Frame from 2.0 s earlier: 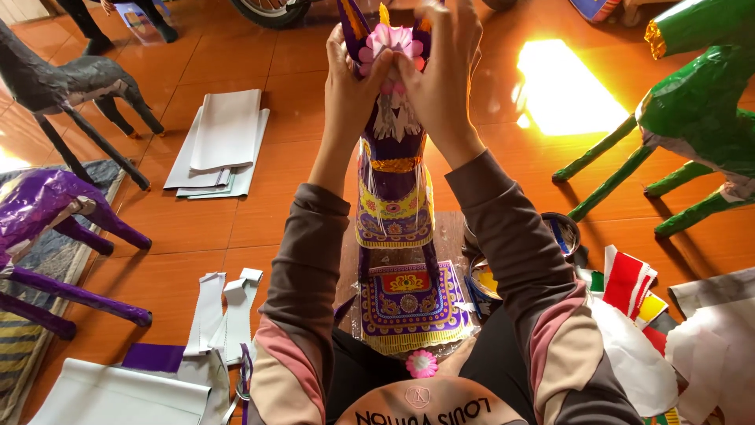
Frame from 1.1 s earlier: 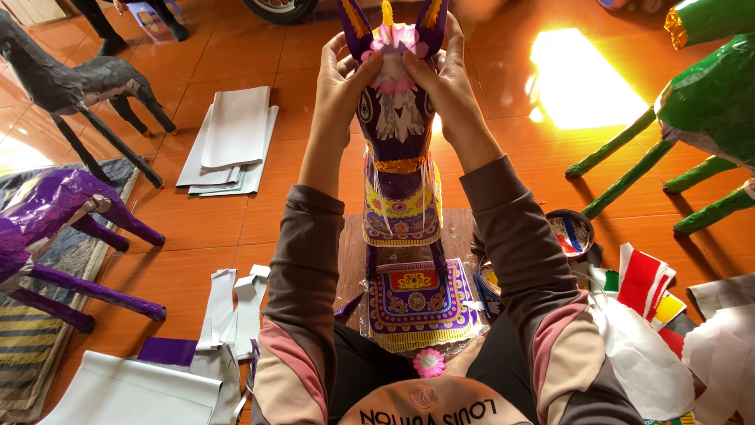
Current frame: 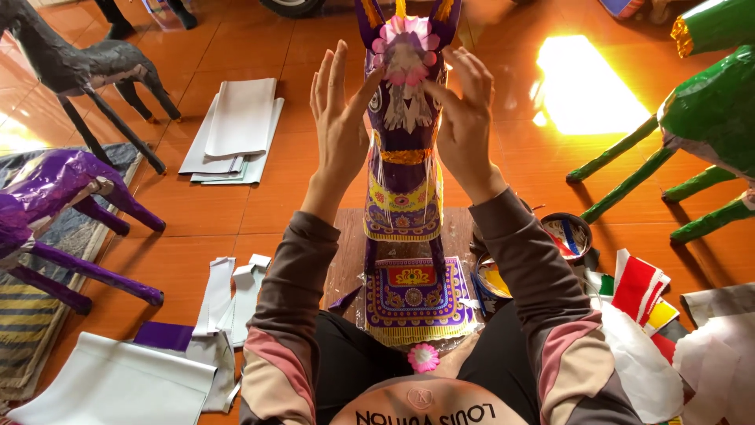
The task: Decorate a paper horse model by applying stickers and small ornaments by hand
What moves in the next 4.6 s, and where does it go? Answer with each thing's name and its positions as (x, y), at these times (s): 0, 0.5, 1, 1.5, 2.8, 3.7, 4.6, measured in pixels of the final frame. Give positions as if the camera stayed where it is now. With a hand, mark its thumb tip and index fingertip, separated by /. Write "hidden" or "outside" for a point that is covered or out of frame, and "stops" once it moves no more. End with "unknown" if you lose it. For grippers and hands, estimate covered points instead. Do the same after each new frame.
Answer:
decorated purple paper horse: (403, 169) (403, 169) (406, 171) (473, 70) (533, 66) stops
plain purple paper horse: (45, 198) (45, 198) (45, 198) (45, 198) hidden (8, 205) (67, 147)
left hand: (349, 102)/(380, 66) (330, 206)/(334, 192) (387, 254)/(373, 238) (395, 234)/(394, 237) (411, 284)/(406, 288) (110, 269)/(97, 275) (103, 192)/(94, 197)
right hand: (452, 100)/(423, 74) (466, 201)/(463, 191) (424, 250)/(425, 236) (451, 160)/(460, 154) (477, 180)/(472, 176) (299, 345)/(287, 347) (300, 336)/(288, 335)

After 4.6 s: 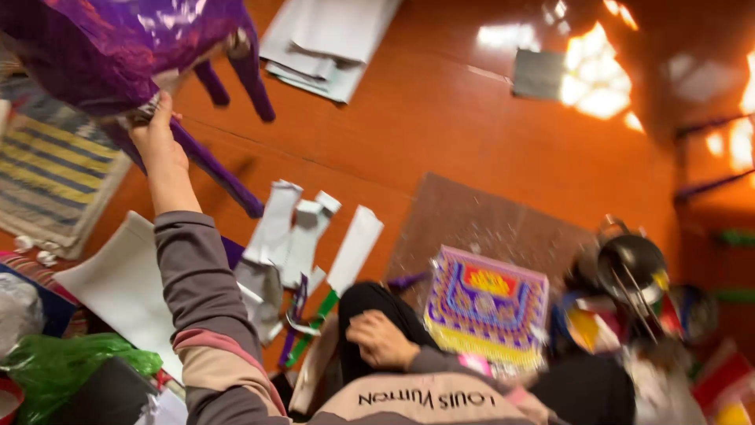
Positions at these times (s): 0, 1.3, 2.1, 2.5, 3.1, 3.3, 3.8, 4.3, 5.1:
plain purple paper horse: (136, 47) (532, 223) (493, 181) (512, 186) (536, 180) (536, 184) (539, 184) (535, 186) (517, 180)
thin wooden glue brush: (631, 295) (631, 295) (638, 289) (618, 303) (621, 258) (611, 246) (609, 243) (606, 309) (645, 323)
left hand: (168, 94)/(156, 96) (519, 264)/(513, 235) (481, 270)/(471, 255) (472, 265)/(458, 250) (474, 264)/(462, 256) stops
right hand: (361, 344)/(348, 337) (555, 279)/(562, 277) (637, 303)/(633, 307) (626, 322)/(624, 322) (639, 339)/(647, 321) (631, 332)/(632, 309) (635, 318)/(646, 306) (578, 322)/(571, 316) (617, 339)/(618, 338)

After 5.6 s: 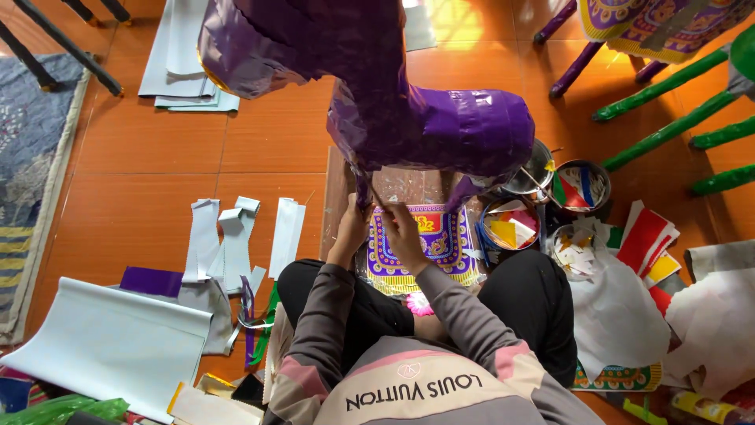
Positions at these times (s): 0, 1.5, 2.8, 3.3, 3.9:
plain purple paper horse: (422, 128) (425, 128) (431, 122) (437, 119) (425, 151)
thin wooden glue brush: (374, 192) (523, 168) (544, 174) (533, 167) (531, 178)
left hand: (377, 202)/(364, 200) (377, 203)/(363, 200) (376, 208)/(367, 196) (378, 213)/(369, 211) (397, 286)/(397, 271)
right hand: (385, 213)/(383, 210) (528, 178)/(526, 182) (501, 215)/(503, 209) (529, 180)/(530, 183) (471, 266)/(468, 260)

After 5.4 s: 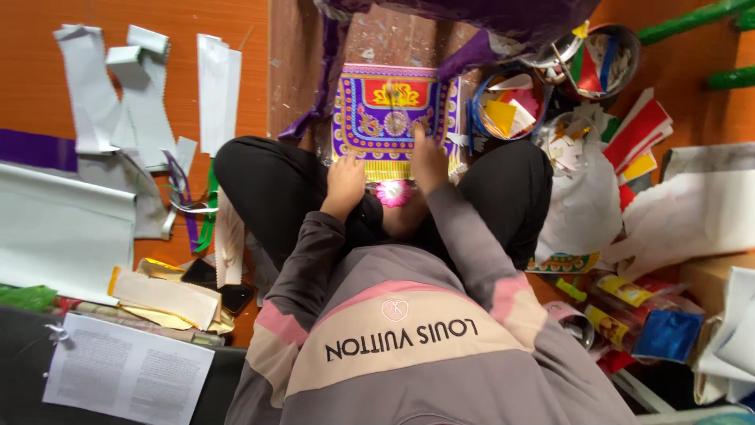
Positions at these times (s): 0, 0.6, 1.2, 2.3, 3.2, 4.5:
plain purple paper horse: (472, 18) (472, 18) (472, 18) (472, 18) (472, 18) outside
thin wooden glue brush: (401, 112) (538, 73) (541, 66) stops
thin white paper strips: (218, 94) (218, 94) (218, 94) (197, 86) (338, 116) outside
left hand: (364, 175)/(361, 164) (348, 162)/(349, 157) (182, 198)/(181, 185) (196, 70)/(199, 81) (346, 161)/(344, 146) unknown
right hand: (417, 150)/(417, 126) (545, 106)/(542, 90) (494, 157)/(490, 152) (500, 154)/(498, 146) (343, 157)/(345, 145) unknown

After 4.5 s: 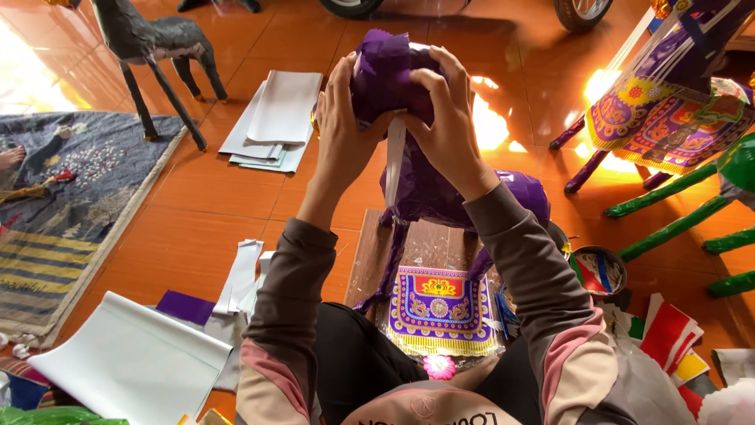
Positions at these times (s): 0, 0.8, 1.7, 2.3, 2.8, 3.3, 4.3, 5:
thin white paper strips: (395, 159) (394, 162) (372, 202) stops
left hand: (396, 112)/(351, 60) (391, 110)/(352, 59) (325, 164)/(298, 147) (363, 297)/(364, 293) (367, 293)/(369, 295) (364, 296)/(367, 297) stops
right hand: (398, 112)/(412, 79) (402, 112)/(441, 53) (455, 249)/(454, 239) (529, 330)/(530, 325) (564, 312)/(562, 318) (551, 306)/(549, 302) (532, 318)/(531, 318) (541, 311)/(540, 306)

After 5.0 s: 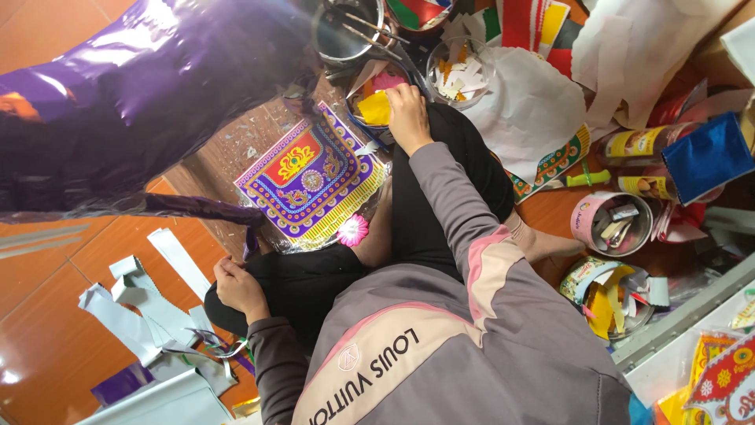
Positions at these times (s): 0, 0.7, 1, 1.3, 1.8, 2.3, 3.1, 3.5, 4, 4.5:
round blue tin of paper cutouts: (380, 97) (380, 97) (380, 97) (382, 96) (381, 99) (384, 96) (378, 94) (352, 147) (279, 259) (300, 331)
left hand: (222, 260)/(231, 258) (223, 261)/(229, 258) (223, 261)/(229, 257) (224, 258)/(232, 255) (225, 256)/(231, 255) (238, 254)/(247, 254) (255, 283)/(253, 277) (258, 279)/(254, 278) (284, 286)/(252, 284) (291, 361)/(265, 352)
right hand: (388, 101)/(385, 95) (388, 113)/(380, 100) (390, 107)/(385, 98) (382, 118)/(385, 114) (384, 117)/(389, 121) (387, 128)/(383, 122) (366, 125)/(364, 121) (352, 187)/(342, 178) (297, 316)/(293, 316) (296, 347)/(271, 340)

